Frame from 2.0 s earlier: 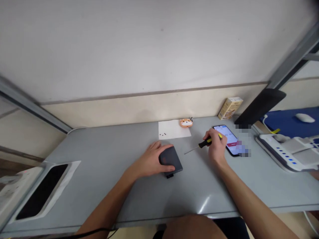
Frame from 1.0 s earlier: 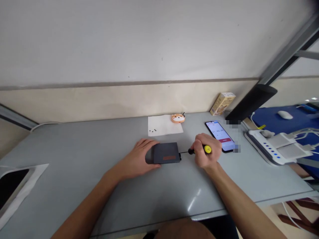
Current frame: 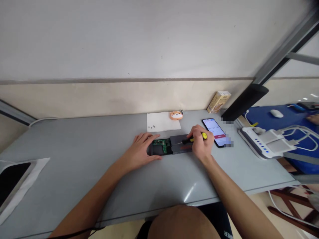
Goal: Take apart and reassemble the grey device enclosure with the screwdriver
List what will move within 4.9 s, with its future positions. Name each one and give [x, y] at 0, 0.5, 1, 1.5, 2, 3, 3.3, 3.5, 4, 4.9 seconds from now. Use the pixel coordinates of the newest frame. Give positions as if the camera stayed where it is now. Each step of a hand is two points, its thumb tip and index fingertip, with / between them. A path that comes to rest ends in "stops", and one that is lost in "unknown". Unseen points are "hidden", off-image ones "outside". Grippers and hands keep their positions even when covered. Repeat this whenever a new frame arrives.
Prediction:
black and yellow screwdriver: [192, 139] [188, 141] [181, 133] [176, 124] [178, 123] [178, 127] [177, 129] [178, 128] [169, 130] [163, 124]
left hand: [161, 157]/[160, 136] [162, 155]/[163, 140] [164, 154]/[167, 146] [164, 153]/[167, 147] [164, 153]/[167, 147] [165, 155]/[168, 147] [160, 145]/[161, 144] [157, 141]/[158, 143] [154, 138]/[157, 141] [155, 138]/[156, 142]
right hand: [195, 130]/[190, 140] [187, 132]/[183, 142] [176, 124]/[178, 132] [181, 114]/[171, 112] [185, 109]/[176, 117] [184, 114]/[179, 123] [185, 116]/[183, 124] [189, 115]/[188, 123] [179, 118]/[178, 125] [171, 108]/[170, 114]

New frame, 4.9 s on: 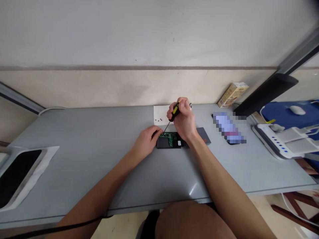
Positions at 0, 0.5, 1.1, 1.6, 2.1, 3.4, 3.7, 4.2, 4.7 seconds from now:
black and yellow screwdriver: [172, 116] [176, 114] [174, 115] [172, 116] [173, 117] [172, 117] [173, 117] [180, 114] [208, 106]
left hand: [162, 131]/[163, 135] [162, 131]/[163, 134] [162, 132]/[163, 134] [162, 132]/[164, 134] [162, 132]/[163, 135] [162, 132]/[163, 134] [162, 130]/[163, 135] [163, 133]/[164, 134] [174, 118]/[173, 119]
right hand: [182, 98]/[180, 105] [188, 95]/[179, 104] [187, 96]/[178, 104] [189, 94]/[175, 107] [189, 95]/[175, 109] [191, 96]/[175, 110] [192, 95]/[177, 110] [195, 94]/[186, 105] [225, 92]/[220, 98]

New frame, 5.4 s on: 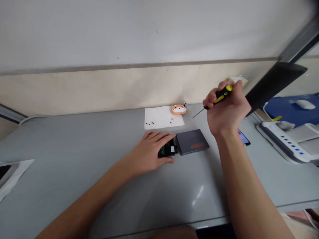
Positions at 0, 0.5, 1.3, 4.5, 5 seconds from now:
black and yellow screwdriver: [214, 100] [194, 118] [188, 123] stops
dark grey enclosure tray: [164, 148] [162, 143] [154, 143] stops
green circuit board: [168, 147] [167, 142] [175, 170] stops
left hand: [175, 161]/[176, 137] [171, 151]/[173, 132] [147, 132]/[148, 137] unknown
right hand: [246, 76]/[223, 92] [183, 121]/[182, 120] [177, 123]/[176, 120] [178, 121]/[177, 122] [178, 122]/[178, 123]

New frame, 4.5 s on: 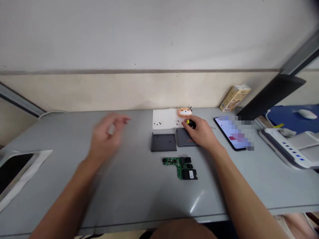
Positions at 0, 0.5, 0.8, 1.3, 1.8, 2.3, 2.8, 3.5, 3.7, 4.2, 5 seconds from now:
green circuit board: [181, 167] [181, 167] [181, 167] [181, 167] [181, 167] [181, 167] [181, 167] [182, 168] [183, 166] [181, 163] [188, 166]
right hand: [184, 122]/[183, 123] [184, 123]/[184, 124] [182, 125]/[181, 127] [185, 119]/[184, 119] [193, 119]/[190, 128] [192, 121]/[190, 127] [187, 125]/[185, 128] [188, 124]/[186, 126] stops

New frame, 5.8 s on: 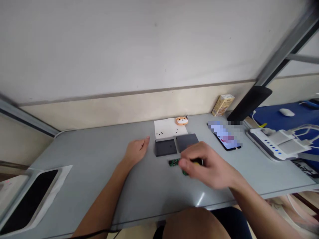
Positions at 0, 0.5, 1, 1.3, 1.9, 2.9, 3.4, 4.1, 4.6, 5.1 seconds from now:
black and yellow screwdriver: [195, 163] [214, 185] [252, 229] [196, 146] [194, 141] [191, 160] [177, 145] [179, 145] [178, 147] [212, 124]
green circuit board: [178, 164] [178, 164] [178, 164] [178, 164] [178, 164] [175, 160] [166, 144] [169, 146] [172, 147] [175, 146]
left hand: [148, 139]/[141, 150] [151, 140]/[145, 152] [150, 139]/[144, 151] [151, 140]/[149, 148] [155, 142]/[157, 141] [150, 144]/[152, 143] [152, 145]/[154, 144] [153, 145]/[155, 143] [154, 145]/[156, 143] [167, 147]/[169, 137]

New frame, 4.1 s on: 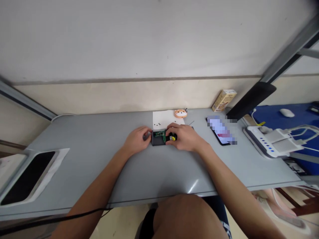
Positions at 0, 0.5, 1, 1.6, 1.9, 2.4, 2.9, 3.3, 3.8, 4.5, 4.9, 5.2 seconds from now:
black and yellow screwdriver: [175, 137] [175, 139] [210, 118] [207, 120] [198, 120] [200, 123] [190, 119] [194, 118] [189, 120] [190, 119] [195, 120] [189, 126]
left hand: [150, 135]/[152, 134] [151, 135]/[153, 134] [163, 138]/[166, 128] [170, 144]/[173, 131] [169, 144]/[172, 131] [170, 145]/[172, 132] [171, 145]/[172, 133] [171, 145]/[171, 133] [170, 144]/[172, 132] [170, 143]/[172, 132] [170, 143]/[171, 134] [169, 143]/[169, 135]
right hand: [168, 142]/[168, 136] [169, 144]/[168, 138] [222, 110]/[207, 110] [218, 116]/[206, 120] [208, 116]/[200, 120] [204, 117]/[198, 122] [197, 112]/[192, 117] [200, 110]/[194, 117] [192, 112]/[189, 119] [197, 112]/[191, 118] [203, 113]/[197, 118] [192, 117]/[188, 125]

